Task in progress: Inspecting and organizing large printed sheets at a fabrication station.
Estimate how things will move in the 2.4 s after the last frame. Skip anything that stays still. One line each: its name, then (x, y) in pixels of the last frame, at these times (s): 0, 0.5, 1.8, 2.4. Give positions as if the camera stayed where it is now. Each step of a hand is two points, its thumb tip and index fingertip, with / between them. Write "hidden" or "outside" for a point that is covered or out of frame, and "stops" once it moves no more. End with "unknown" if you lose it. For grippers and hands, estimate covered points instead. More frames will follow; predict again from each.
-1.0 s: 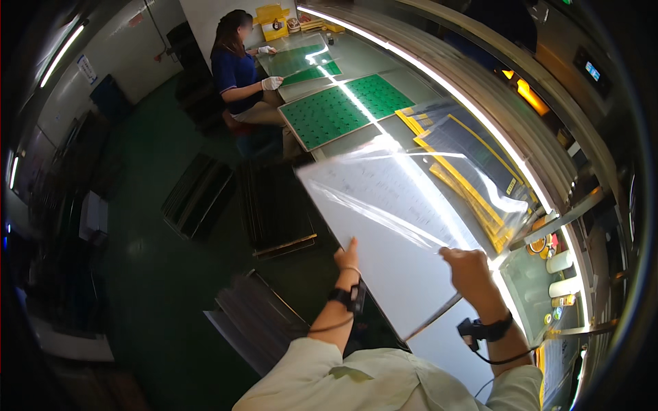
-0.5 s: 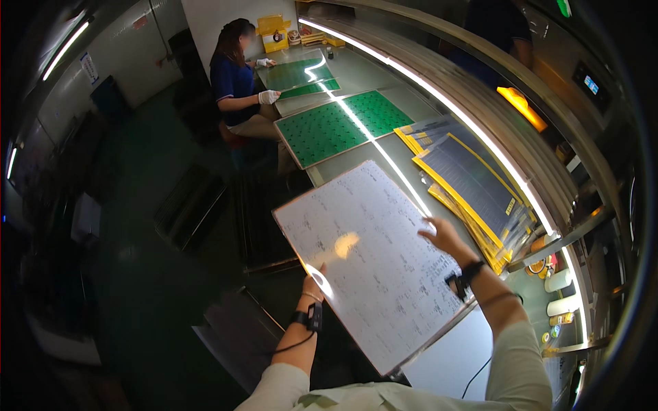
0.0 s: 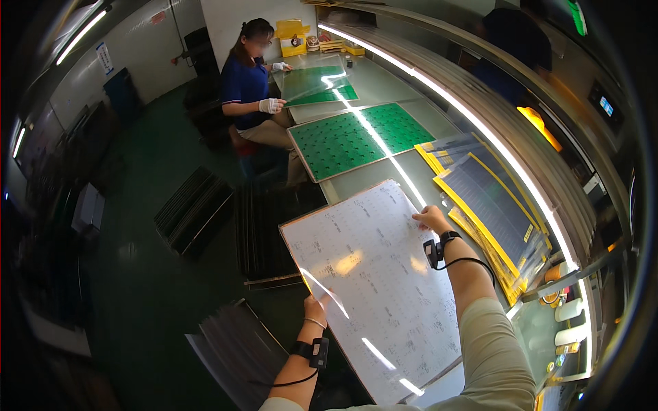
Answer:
large clear plastic film sheet: (372, 279) (368, 270) (341, 275) (385, 266)
left hand: (332, 290)/(329, 292) (326, 306)/(321, 300) (286, 291)/(286, 287) (302, 277)/(304, 271)
right hand: (416, 218)/(420, 219) (401, 208)/(408, 209) (364, 73)/(380, 84) (515, 92)/(516, 99)

